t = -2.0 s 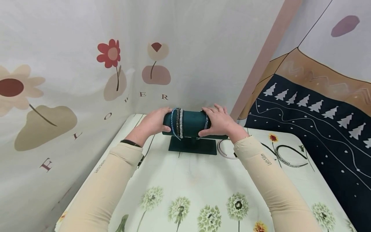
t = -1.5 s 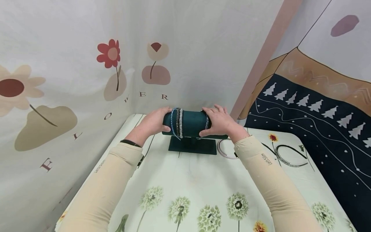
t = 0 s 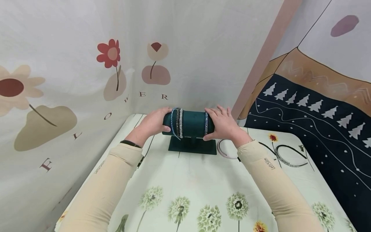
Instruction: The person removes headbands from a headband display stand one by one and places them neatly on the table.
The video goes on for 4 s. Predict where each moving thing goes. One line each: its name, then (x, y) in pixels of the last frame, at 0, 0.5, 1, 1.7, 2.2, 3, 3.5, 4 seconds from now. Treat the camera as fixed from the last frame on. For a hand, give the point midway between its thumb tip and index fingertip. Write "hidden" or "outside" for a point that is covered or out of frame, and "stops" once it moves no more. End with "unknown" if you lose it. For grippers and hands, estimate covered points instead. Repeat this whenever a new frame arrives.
black toothed headband with pale blue beads: (206, 123) (208, 123) (209, 123) (211, 123) (212, 123) (214, 123) (216, 123) (219, 123)

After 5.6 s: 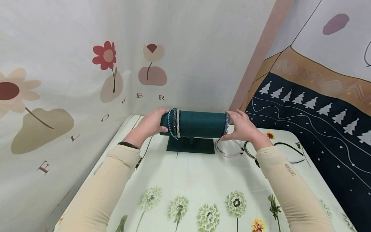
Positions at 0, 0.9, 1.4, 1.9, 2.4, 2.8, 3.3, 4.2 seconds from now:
black toothed headband with pale blue beads: (227, 124) (251, 146) (238, 166) (225, 171) (225, 170) (225, 171) stops
right hand: (219, 125) (243, 146) (234, 165) (224, 170) (225, 168) (225, 168) (226, 170) (209, 114)

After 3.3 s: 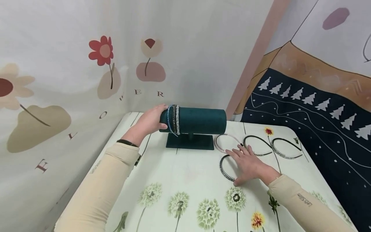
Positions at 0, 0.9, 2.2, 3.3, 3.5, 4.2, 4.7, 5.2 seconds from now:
silver rhinestone headband: (177, 121) (177, 121) (184, 121) (194, 120) (196, 120) (201, 119) stops
right hand: (225, 166) (209, 111) (177, 115) (188, 112) (191, 110) (196, 108) (193, 113) (191, 117)

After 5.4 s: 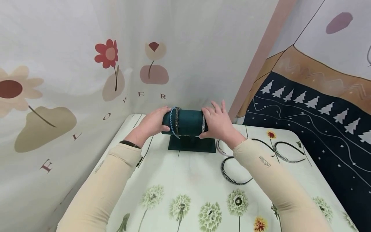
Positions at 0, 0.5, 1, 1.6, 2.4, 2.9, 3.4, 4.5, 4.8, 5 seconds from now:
silver rhinestone headband: (203, 122) (206, 122) (215, 121) (215, 122) (219, 122) (227, 122) (225, 122) (263, 127) (268, 136) (268, 140)
right hand: (196, 122) (198, 122) (206, 119) (207, 120) (212, 121) (218, 121) (217, 120) (259, 126) (263, 134) (263, 141)

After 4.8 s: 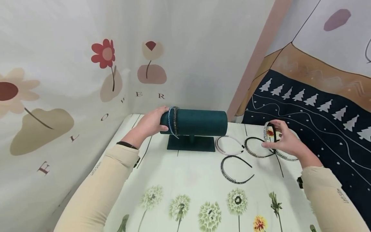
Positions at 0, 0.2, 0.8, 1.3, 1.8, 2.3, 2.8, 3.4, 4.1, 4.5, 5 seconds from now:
silver rhinestone headband: (267, 135) (266, 139) (263, 162) (261, 170) stops
right hand: (262, 132) (262, 140) (260, 164) (259, 172) (258, 174) (257, 175) (257, 175) (257, 174) (256, 172) (255, 172) (256, 168)

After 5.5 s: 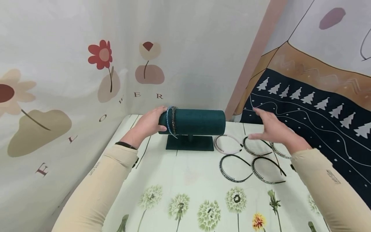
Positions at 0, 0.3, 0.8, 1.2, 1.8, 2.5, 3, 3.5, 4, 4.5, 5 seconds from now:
dark brown beaded headband: (173, 121) (173, 121) (173, 121) (178, 121) (185, 121) (181, 122) (195, 121) (212, 120) (209, 120) stops
bright blue beaded headband: (168, 121) (168, 121) (168, 121) (171, 121) (177, 121) (173, 122) (176, 122) (188, 122) stops
right hand: (245, 123) (207, 107) (169, 114) unknown

